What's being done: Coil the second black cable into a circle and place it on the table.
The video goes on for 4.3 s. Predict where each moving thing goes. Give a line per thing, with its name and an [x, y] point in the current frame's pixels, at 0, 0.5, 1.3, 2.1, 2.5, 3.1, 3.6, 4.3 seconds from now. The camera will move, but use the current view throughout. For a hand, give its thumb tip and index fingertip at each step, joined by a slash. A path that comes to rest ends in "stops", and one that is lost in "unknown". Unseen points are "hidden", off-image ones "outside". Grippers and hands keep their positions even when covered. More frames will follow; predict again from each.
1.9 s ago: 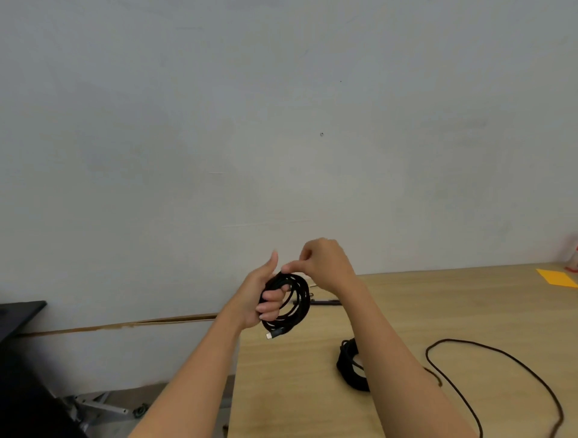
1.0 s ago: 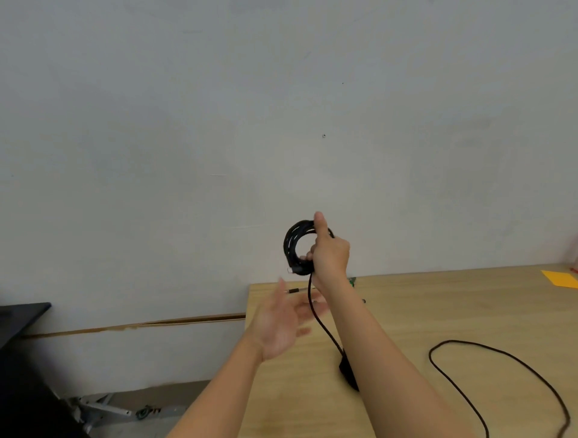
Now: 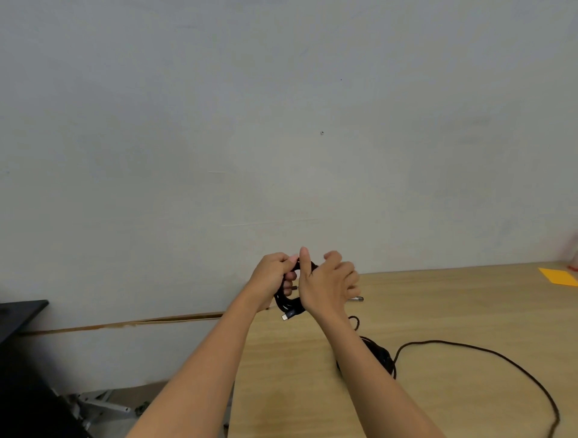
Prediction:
black cable: [295, 289] [292, 290] [294, 303] [299, 288] [309, 262] [302, 281] [294, 283] [262, 261]
left hand: [297, 256]/[294, 268] [295, 255]/[291, 274] [300, 265]/[294, 295] [279, 239]/[294, 264] [318, 300]/[322, 324] [308, 239]/[307, 270] [305, 257]/[296, 271] [260, 240]/[263, 257]
right hand: [305, 250]/[322, 261] [295, 243]/[301, 285] [288, 289]/[292, 287] [280, 245]/[298, 276] [313, 224]/[320, 253] [302, 239]/[317, 267] [299, 239]/[305, 273] [290, 302]/[305, 309]

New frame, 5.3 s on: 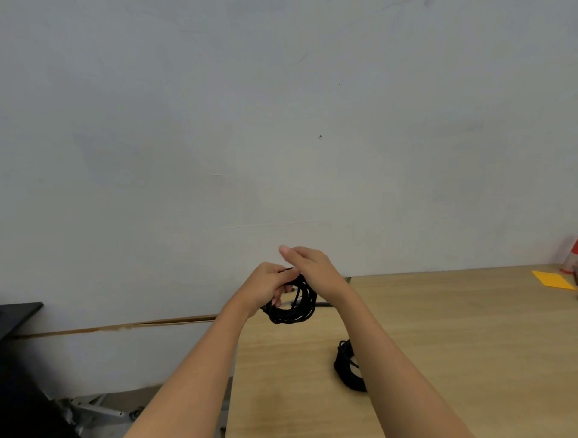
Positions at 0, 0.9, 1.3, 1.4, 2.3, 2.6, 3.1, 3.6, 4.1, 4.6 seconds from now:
black cable: [290, 299] [300, 260] [304, 271] [302, 274] [297, 286] [260, 251] [286, 282] [297, 287] [300, 271] [311, 257]
left hand: [300, 266]/[291, 289] [311, 278]/[313, 273] [290, 234]/[309, 262] [297, 232]/[311, 263] [301, 263]/[298, 275] [252, 239]/[253, 244] [293, 252]/[287, 277] [308, 257]/[301, 275] [268, 241]/[302, 269] [282, 280]/[286, 269]
right hand: [279, 247]/[278, 263] [302, 221]/[320, 254] [299, 234]/[319, 262] [298, 239]/[321, 267] [312, 236]/[306, 278] [310, 291]/[314, 305] [286, 272]/[281, 271] [296, 255]/[295, 249] [314, 234]/[312, 262] [325, 228]/[326, 247]

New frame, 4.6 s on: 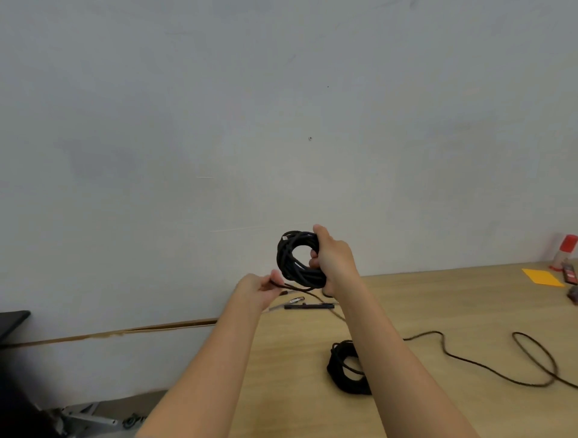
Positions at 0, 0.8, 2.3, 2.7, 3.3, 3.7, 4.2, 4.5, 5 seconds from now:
black cable: [302, 260] [290, 286] [286, 293] [287, 295] [283, 268] [288, 273] [292, 288] [292, 295] [266, 272]
left hand: [273, 284]/[277, 272] [306, 255]/[297, 271] [282, 254]/[283, 277] [286, 277]/[278, 282] [245, 253]/[288, 291] [275, 275]/[287, 267] [294, 243]/[297, 266] [301, 271]/[293, 279] [267, 253]/[260, 259]
right hand: [315, 231]/[315, 250] [309, 243]/[320, 252] [274, 260]/[301, 269] [272, 250]/[268, 281] [283, 231]/[296, 263] [287, 235]/[296, 259] [291, 245]/[296, 276] [287, 251]/[298, 289] [284, 265]/[280, 300]

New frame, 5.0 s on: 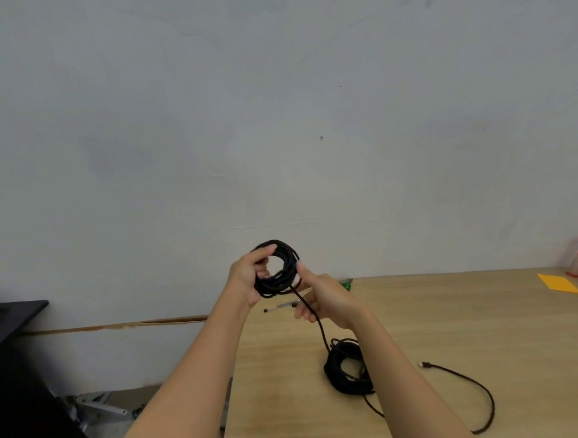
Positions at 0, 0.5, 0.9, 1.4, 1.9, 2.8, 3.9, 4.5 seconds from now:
black cable: [275, 268] [261, 268] [291, 290] [291, 300] [297, 293] [330, 256] [303, 281] [307, 285]
left hand: [276, 250]/[270, 256] [269, 250]/[259, 264] [260, 236]/[287, 281] [304, 281]/[299, 288] [287, 278]/[287, 277] [266, 265]/[267, 275] [301, 261]/[290, 239] [298, 275]/[306, 270]
right hand: [293, 262]/[288, 296] [283, 284]/[282, 291] [266, 279]/[287, 262] [282, 290]/[286, 285] [277, 245]/[302, 277] [350, 217]/[339, 246] [298, 232]/[304, 245] [287, 246]/[310, 273]

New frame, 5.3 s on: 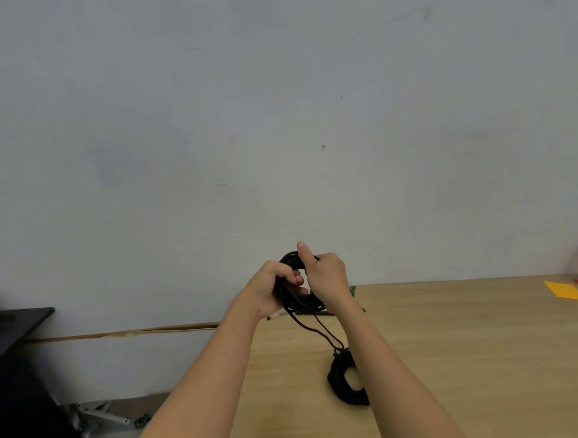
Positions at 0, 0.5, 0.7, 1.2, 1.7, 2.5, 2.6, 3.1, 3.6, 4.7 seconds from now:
black cable: [301, 284] [273, 256] [250, 267] [285, 303] [288, 288] [309, 268] [304, 268] [300, 287] [307, 289] [306, 283]
left hand: [296, 282]/[303, 275] [274, 246]/[267, 249] [263, 251]/[254, 264] [296, 261]/[285, 287] [288, 267]/[280, 277] [285, 281]/[312, 336] [296, 299]/[322, 336] [278, 267]/[288, 270] [272, 243]/[283, 262] [287, 262]/[308, 269]
right hand: [299, 241]/[315, 274] [292, 272]/[270, 310] [288, 300]/[289, 307] [287, 267]/[294, 272] [289, 263]/[284, 276] [314, 232]/[322, 267] [311, 233]/[318, 267] [299, 250]/[301, 277] [305, 253]/[321, 282] [307, 245]/[307, 274]

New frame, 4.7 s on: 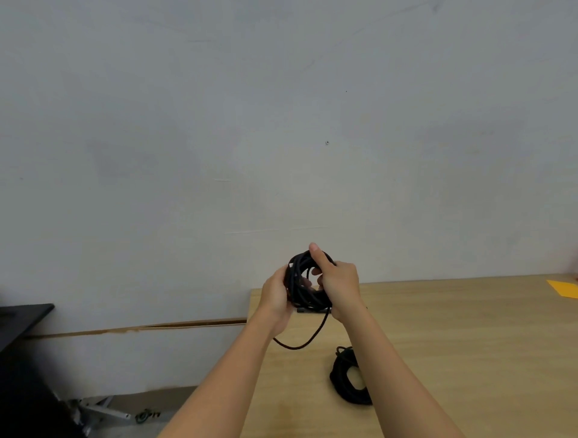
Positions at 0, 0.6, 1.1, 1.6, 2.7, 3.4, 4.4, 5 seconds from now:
black cable: [310, 282] [310, 278] [308, 273] [272, 264] [291, 280] [282, 278] [281, 304] [263, 268]
left hand: [291, 260]/[312, 268] [309, 262]/[315, 270] [305, 252]/[306, 262] [266, 243]/[263, 249] [292, 249]/[295, 259] [284, 251]/[287, 259] [296, 286]/[282, 294] [282, 250]/[271, 270]
right hand: [311, 244]/[311, 273] [312, 247]/[303, 264] [312, 242]/[312, 268] [314, 267]/[312, 285] [322, 259]/[302, 272] [324, 263]/[328, 275] [308, 289]/[289, 282] [292, 302]/[294, 311]

